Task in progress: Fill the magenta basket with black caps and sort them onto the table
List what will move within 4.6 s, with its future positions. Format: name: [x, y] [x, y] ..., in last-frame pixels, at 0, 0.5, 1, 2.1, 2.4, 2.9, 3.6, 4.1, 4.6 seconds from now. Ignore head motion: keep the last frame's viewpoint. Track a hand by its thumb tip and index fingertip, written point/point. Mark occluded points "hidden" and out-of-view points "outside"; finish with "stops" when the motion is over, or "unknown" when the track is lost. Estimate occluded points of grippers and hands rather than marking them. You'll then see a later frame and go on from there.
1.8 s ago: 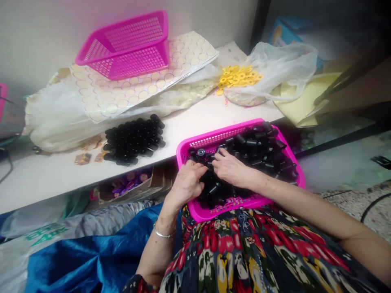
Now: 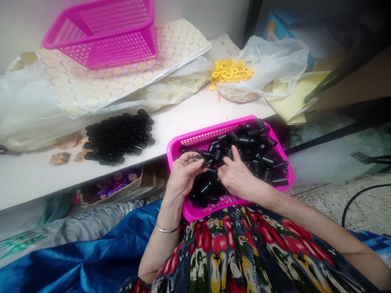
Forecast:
black plastic cap: [202, 160] [209, 164] [210, 163] [152, 114] [150, 113] [147, 112] stops
black plastic cap: hidden hidden hidden hidden hidden hidden [204, 148] [217, 138] [223, 137]
left hand: [206, 162]/[200, 156] [211, 163]/[207, 156] [210, 161]/[205, 155] [158, 117]/[157, 116] [155, 114]/[154, 113] [188, 141]/[192, 143] [201, 154]/[201, 150] [204, 151]/[204, 141] [211, 150]/[208, 145]
right hand: [225, 177]/[226, 180] [227, 174]/[221, 169] [227, 174]/[219, 168] [222, 163]/[219, 161] [221, 163]/[220, 163] [205, 159]/[203, 158] [214, 155]/[209, 149] [223, 144]/[222, 135] [229, 139]/[233, 138]

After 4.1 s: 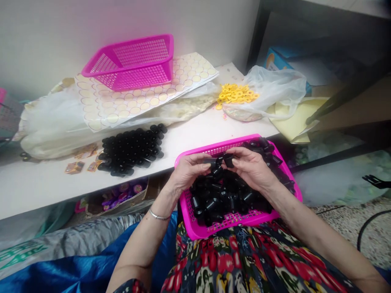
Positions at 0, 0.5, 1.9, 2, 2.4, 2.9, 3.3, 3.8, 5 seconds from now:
black plastic cap: [228, 160] [232, 158] [203, 152] [192, 141] [172, 130] [171, 129] [170, 128] stops
black plastic cap: hidden hidden hidden hidden hidden hidden hidden [219, 178] [226, 169]
left hand: [212, 167]/[212, 158] [219, 167]/[215, 161] [209, 162]/[209, 155] [199, 149]/[198, 143] [173, 136]/[173, 132] [170, 128]/[168, 126] [180, 140]/[180, 138] [204, 186]/[209, 187] [228, 182]/[226, 163]
right hand: [231, 162]/[229, 153] [236, 157]/[240, 156] [203, 175]/[204, 152] [210, 169]/[210, 152] [225, 170]/[222, 171] [219, 174]/[216, 174] [223, 179]/[218, 172] [223, 187]/[219, 178] [225, 175]/[222, 166]

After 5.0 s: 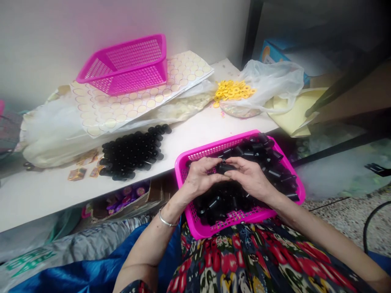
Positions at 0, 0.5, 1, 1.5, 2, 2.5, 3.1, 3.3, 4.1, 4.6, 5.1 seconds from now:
black plastic cap: [225, 168] [177, 138] [167, 130] [165, 136] stops
left hand: [229, 180]/[226, 161] [184, 140]/[180, 132] [168, 136]/[167, 134] [195, 151]/[197, 153] [212, 183]/[216, 179] [226, 179]/[227, 169] [233, 178]/[229, 164] [231, 176]/[228, 161] [219, 161]/[213, 158] [223, 164]/[215, 158] [223, 163]/[221, 157]
right hand: [225, 174]/[222, 164] [227, 168]/[226, 160] [229, 172]/[226, 166] [217, 178]/[218, 180] [226, 178]/[221, 176] [232, 164]/[229, 152] [230, 167]/[230, 155] [230, 165]/[233, 154] [229, 169]/[235, 158] [227, 171]/[233, 160] [220, 173]/[226, 166]

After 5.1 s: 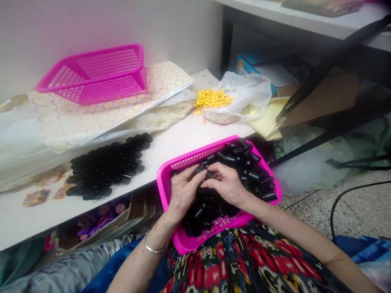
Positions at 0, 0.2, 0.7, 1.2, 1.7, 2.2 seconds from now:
black plastic cap: [203, 172] [166, 153] [152, 152] [147, 152] stops
black plastic cap: hidden hidden hidden [230, 157] [239, 156] [236, 155]
left hand: [203, 172]/[202, 166] [174, 155]/[167, 148] [154, 154]/[153, 153] [210, 159]/[218, 158] [222, 159]/[224, 155] [232, 167]/[235, 159]
right hand: [201, 182]/[207, 174] [219, 165]/[222, 163] [227, 164]/[223, 161] [234, 155]/[234, 153] [239, 163]/[242, 152] [238, 162]/[238, 149]

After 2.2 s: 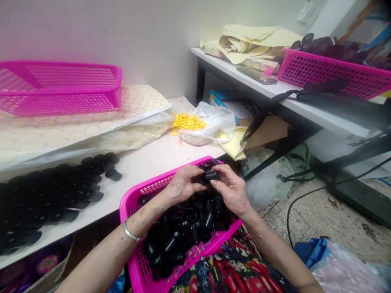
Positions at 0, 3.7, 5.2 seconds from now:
magenta basket of black caps: [182, 221] [190, 231] [196, 215]
left hand: [207, 188]/[210, 179] [139, 217]/[133, 210] [163, 227]/[165, 220]
right hand: [212, 182]/[212, 170] [247, 179]/[238, 186] [212, 199]/[213, 187]

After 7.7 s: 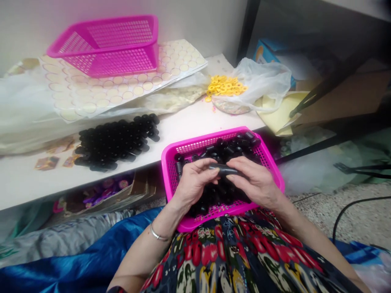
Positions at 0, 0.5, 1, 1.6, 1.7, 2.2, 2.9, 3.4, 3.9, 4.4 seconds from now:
black plastic cap: [220, 168] [209, 188] [145, 155] [152, 148] stops
black plastic cap: hidden hidden hidden [248, 159] [255, 158] [252, 168] [227, 169] [166, 151] [138, 153] [145, 152]
left hand: [221, 170]/[218, 163] [216, 204]/[223, 185] [154, 157]/[144, 150] [162, 150]/[157, 152] [197, 162]/[197, 160] [229, 185]/[231, 174] [231, 175]/[228, 164] [176, 153]/[163, 145] [152, 152]/[139, 150] [212, 172]/[219, 169]
right hand: [231, 177]/[224, 170] [210, 197]/[209, 179] [254, 163]/[246, 155] [247, 166]/[246, 156] [250, 165]/[251, 154] [249, 177]/[246, 163] [234, 180]/[228, 166] [242, 161]/[245, 150] [223, 153]/[227, 151] [228, 157]/[223, 152]

